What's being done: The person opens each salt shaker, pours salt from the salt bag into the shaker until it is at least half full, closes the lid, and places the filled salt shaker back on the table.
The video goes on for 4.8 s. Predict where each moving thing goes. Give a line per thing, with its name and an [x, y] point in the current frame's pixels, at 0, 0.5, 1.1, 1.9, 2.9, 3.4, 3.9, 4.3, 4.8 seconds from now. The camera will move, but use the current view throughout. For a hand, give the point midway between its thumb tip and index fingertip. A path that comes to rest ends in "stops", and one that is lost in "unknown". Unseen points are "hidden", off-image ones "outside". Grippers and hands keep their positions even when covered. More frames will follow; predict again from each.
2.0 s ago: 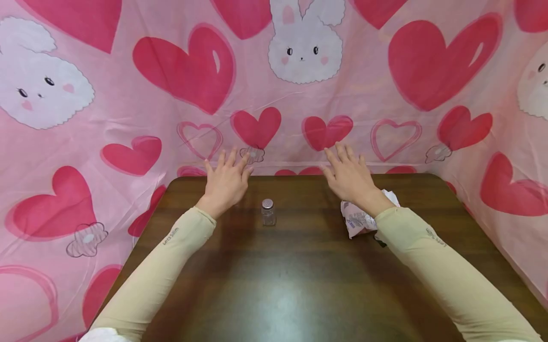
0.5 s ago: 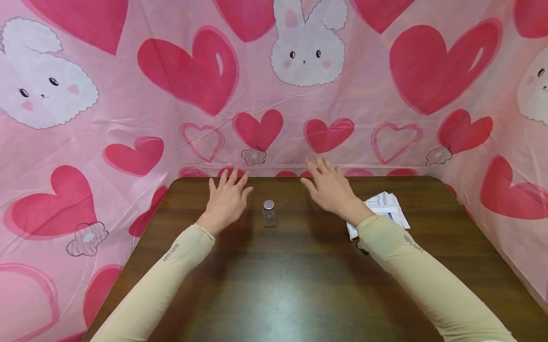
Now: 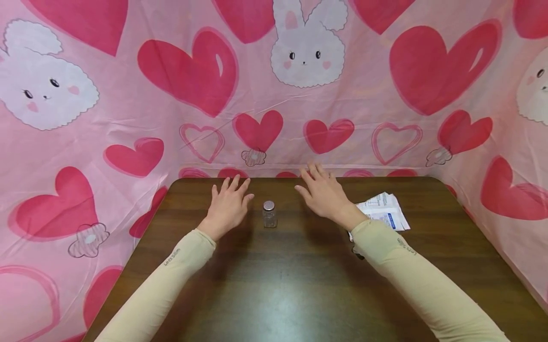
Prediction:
left hand: [250, 188] [251, 195] [254, 209] [265, 218] [270, 221] stops
right hand: [298, 178] [293, 183] [289, 193] [279, 202] [272, 207] [271, 210] stops

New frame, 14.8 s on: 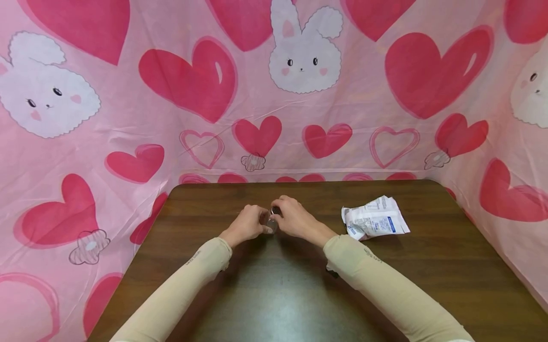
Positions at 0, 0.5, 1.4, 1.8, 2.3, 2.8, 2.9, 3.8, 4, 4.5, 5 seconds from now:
round silver shaker lid: [276, 210] [275, 212] [276, 212] [277, 213] [279, 216] [282, 219] [282, 220] [287, 223] [288, 225] [292, 228] [296, 230]
right hand: [270, 214] [272, 216] [273, 215] [274, 216] [275, 219] [277, 222] [278, 223] [284, 225] [284, 227] [288, 231] [292, 233]

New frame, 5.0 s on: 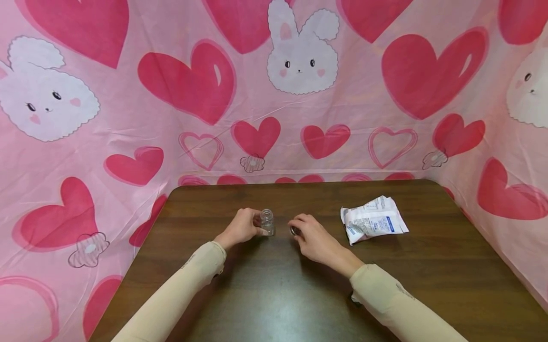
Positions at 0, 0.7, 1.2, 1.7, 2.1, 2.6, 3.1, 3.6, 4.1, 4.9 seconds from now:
round silver shaker lid: [295, 231] [304, 236] [311, 239] [316, 243] [321, 246] [325, 249] [329, 253] [333, 257] [340, 261] [353, 271]
right hand: [291, 234] [300, 239] [307, 243] [312, 247] [317, 250] [322, 253] [327, 257] [331, 261] [338, 266] [351, 274]

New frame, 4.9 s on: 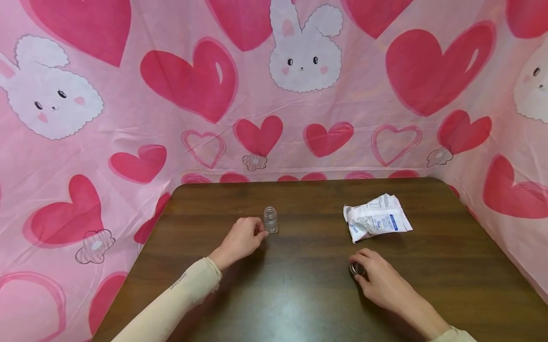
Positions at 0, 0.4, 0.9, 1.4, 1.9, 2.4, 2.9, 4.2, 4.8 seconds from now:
round silver shaker lid: [355, 269] [360, 272] [363, 277] [364, 280] stops
left hand: [265, 237] [272, 240] [277, 242] [280, 244] [285, 244] [287, 245] [290, 244] [317, 239] [329, 239]
right hand: [354, 272] [357, 278] [361, 284] [359, 288] [360, 290] [360, 290] [358, 290] [375, 257] [385, 241]

